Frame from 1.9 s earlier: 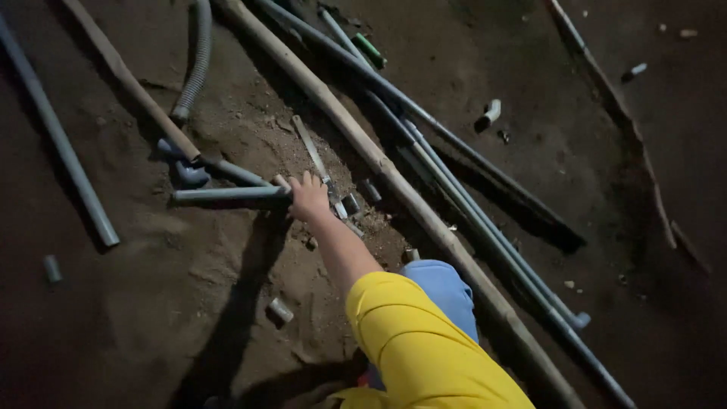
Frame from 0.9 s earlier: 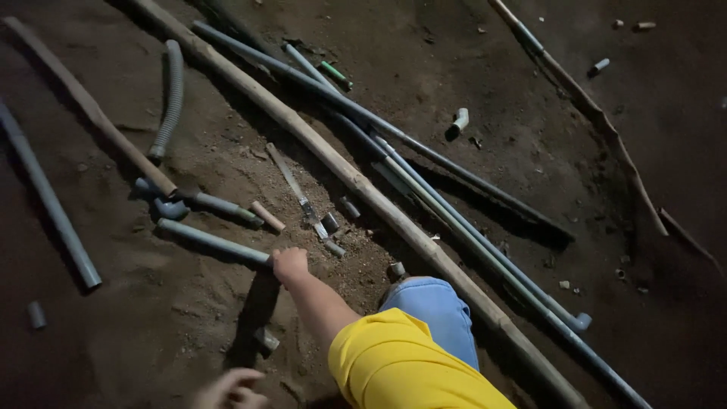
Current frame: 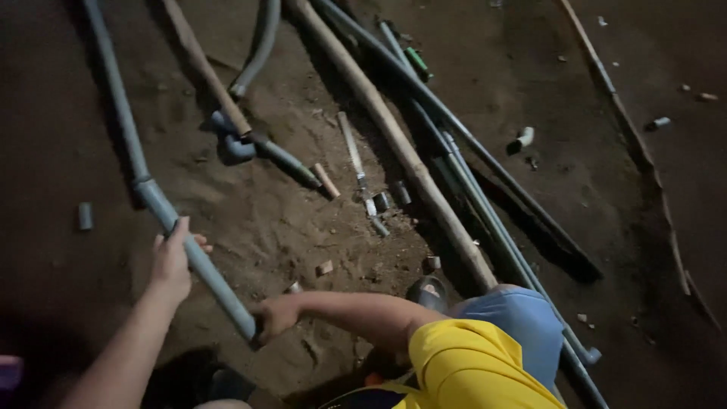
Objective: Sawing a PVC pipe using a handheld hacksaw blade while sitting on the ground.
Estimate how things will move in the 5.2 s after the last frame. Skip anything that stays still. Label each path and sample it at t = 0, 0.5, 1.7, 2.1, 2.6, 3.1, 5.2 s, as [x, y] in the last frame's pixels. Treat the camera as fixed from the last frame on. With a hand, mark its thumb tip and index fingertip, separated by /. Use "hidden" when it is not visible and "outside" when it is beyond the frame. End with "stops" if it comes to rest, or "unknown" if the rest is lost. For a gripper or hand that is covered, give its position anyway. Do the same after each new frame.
short grey PVC pipe: [198, 260] [198, 288] [151, 194] [137, 308] [99, 317] [143, 219] [123, 224]
hacksaw blade with dark handle: [357, 166] [357, 166] hidden [266, 236] [228, 247] [210, 256] [206, 277]
left hand: [179, 218]/[184, 224] [182, 227]/[199, 236] [162, 202]/[152, 185] [192, 221]/[184, 218] [164, 228]/[161, 229] [162, 232]/[139, 244] [101, 231]/[86, 239]
right hand: [260, 337]/[255, 327] [354, 217]/[363, 198] [384, 180]/[384, 179] [335, 290]/[301, 244] [317, 299]/[296, 265] [291, 310]/[253, 270] [291, 325]/[249, 283]

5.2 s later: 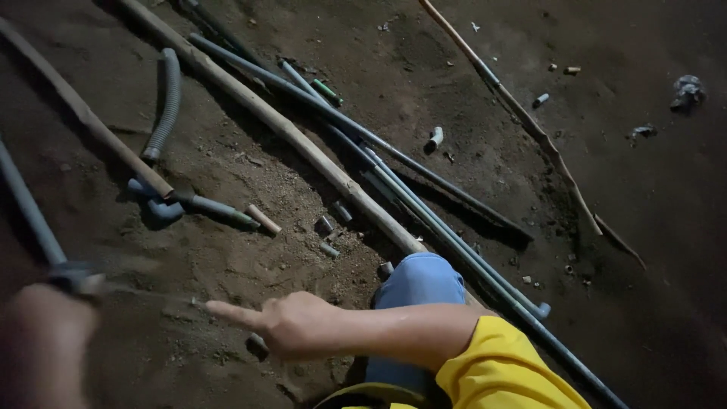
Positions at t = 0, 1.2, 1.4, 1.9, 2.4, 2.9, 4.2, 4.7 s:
short grey PVC pipe: [70, 279] [143, 269] [150, 257] [111, 376] [105, 368] outside [104, 383] [139, 347]
hacksaw blade with dark handle: [159, 297] [184, 271] [194, 266] [203, 249] [213, 248] [189, 259] [209, 252] [217, 218]
left hand: [46, 290]/[30, 302] [162, 279]/[145, 276] [158, 278]/[153, 262] [154, 259]/[146, 258] [153, 260]/[145, 257] [169, 260]/[151, 270] [176, 266]/[169, 268] [199, 263]/[196, 267]
right hand: [261, 335]/[210, 302] [295, 321]/[240, 276] [286, 308]/[238, 280] [307, 295]/[263, 271] [312, 297]/[272, 265] [292, 307]/[250, 272] [303, 279]/[246, 285] [319, 286]/[277, 252]

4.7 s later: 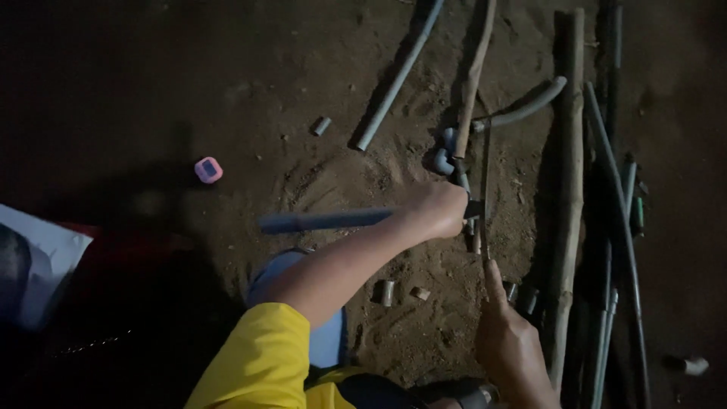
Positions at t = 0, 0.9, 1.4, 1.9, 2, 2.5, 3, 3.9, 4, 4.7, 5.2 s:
short grey PVC pipe: [363, 217] [383, 229] [478, 226] [413, 167] [406, 170] [421, 174] [458, 170] [330, 219] [329, 216] [314, 214] [308, 207]
hacksaw blade with dark handle: [485, 204] [511, 198] [496, 229] [477, 199] [472, 198] [488, 221] [537, 216] [475, 229] [470, 225] [459, 231] [455, 231]
left hand: [449, 217]/[441, 216] [462, 227]/[456, 219] [475, 249]/[474, 236] [401, 182]/[394, 161] [391, 187]/[382, 171] [426, 187]/[402, 185] [480, 176]/[454, 186] [437, 189]/[429, 175] [437, 189]/[425, 179] [419, 193]/[409, 195] [412, 194]/[405, 188]
right hand: [486, 321]/[495, 269] [501, 318]/[517, 263] [498, 313]/[502, 270] [481, 305]/[487, 254] [481, 308]/[480, 252] [478, 324]/[503, 254] [508, 311]/[525, 278] [486, 324]/[501, 274] [483, 327]/[490, 277] [468, 327]/[476, 273] [468, 324]/[478, 280]

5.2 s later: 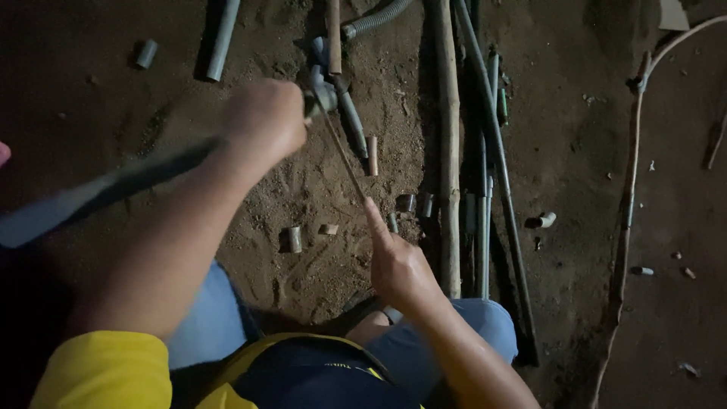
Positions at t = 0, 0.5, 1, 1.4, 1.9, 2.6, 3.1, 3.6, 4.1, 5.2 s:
short grey PVC pipe: [153, 170] [155, 170] [170, 153] [168, 168] [168, 155] [164, 171] [167, 166] [163, 167] [183, 173] [225, 174]
hacksaw blade with dark handle: [342, 155] [335, 158] [330, 141] [331, 146] [328, 140] [336, 144] [330, 141] [336, 141] [343, 144] [375, 149]
left hand: [285, 123]/[275, 118] [278, 120]/[266, 115] [289, 113]/[262, 112] [299, 126]/[279, 125] [293, 112]/[256, 117] [293, 125]/[270, 120] [297, 118]/[266, 124] [301, 114]/[274, 116] [318, 127]/[289, 129] [335, 140]/[325, 137]
right hand: [378, 247]/[376, 200] [378, 241]/[367, 197] [378, 240]/[359, 190] [375, 243]/[358, 191] [380, 243]/[357, 188] [375, 241]/[358, 184] [374, 243]/[357, 184] [382, 237]/[362, 184] [379, 230]/[365, 182] [401, 240]/[405, 190]

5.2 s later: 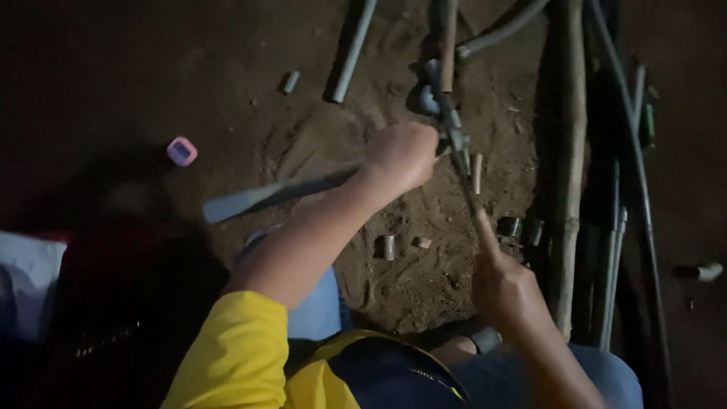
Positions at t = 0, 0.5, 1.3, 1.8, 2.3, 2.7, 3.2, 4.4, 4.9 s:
short grey PVC pipe: [324, 182] [321, 173] [385, 126] [385, 118] [400, 128] [295, 186] [295, 181] [300, 189] [304, 195]
hacksaw blade with dark handle: [462, 170] [462, 153] [422, 169] [424, 165] [431, 165] [443, 173] [440, 166] [447, 167] [448, 167]
left hand: [424, 160]/[415, 156] [419, 144]/[415, 149] [385, 142]/[357, 145] [387, 137]/[360, 141] [406, 144]/[377, 145] [419, 167]/[391, 163] [402, 151]/[393, 151] [412, 159]/[401, 156] [421, 166]/[405, 163]
right hand: [479, 264]/[489, 214] [484, 268]/[491, 213] [449, 262]/[444, 205] [443, 251]/[443, 203] [455, 264]/[453, 207] [448, 263]/[458, 209] [453, 268]/[465, 211] stops

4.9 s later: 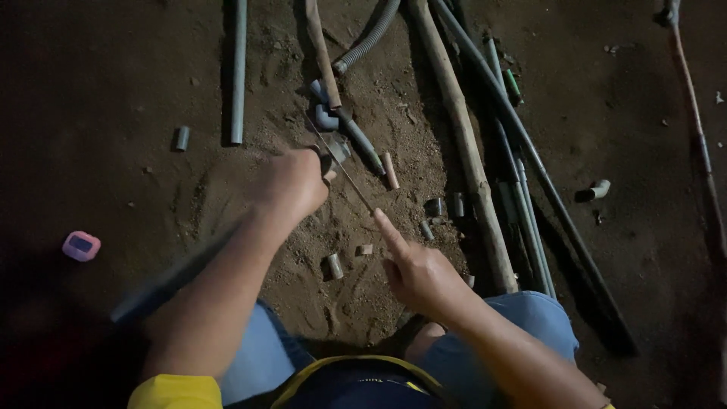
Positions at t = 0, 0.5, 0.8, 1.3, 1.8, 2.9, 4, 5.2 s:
short grey PVC pipe: [214, 248] [209, 247] [214, 247] [298, 152] [286, 148] [289, 151] [205, 244] [253, 220]
hacksaw blade with dark handle: [346, 174] [345, 177] [347, 177] [340, 185] [330, 180] [330, 179] [345, 170] [370, 158]
left hand: [321, 181]/[308, 182] [324, 178]/[308, 181] [323, 178]/[310, 179] [310, 171]/[283, 174] [298, 166]/[274, 176] [299, 167]/[276, 177] [305, 172]/[300, 175] [337, 163]/[329, 164]
right hand: [388, 265]/[378, 208] [388, 265]/[377, 208] [386, 264]/[376, 207] [383, 268]/[369, 211] [374, 259]/[359, 210] [376, 257]/[362, 210] [393, 264]/[380, 204] [418, 261]/[413, 203]

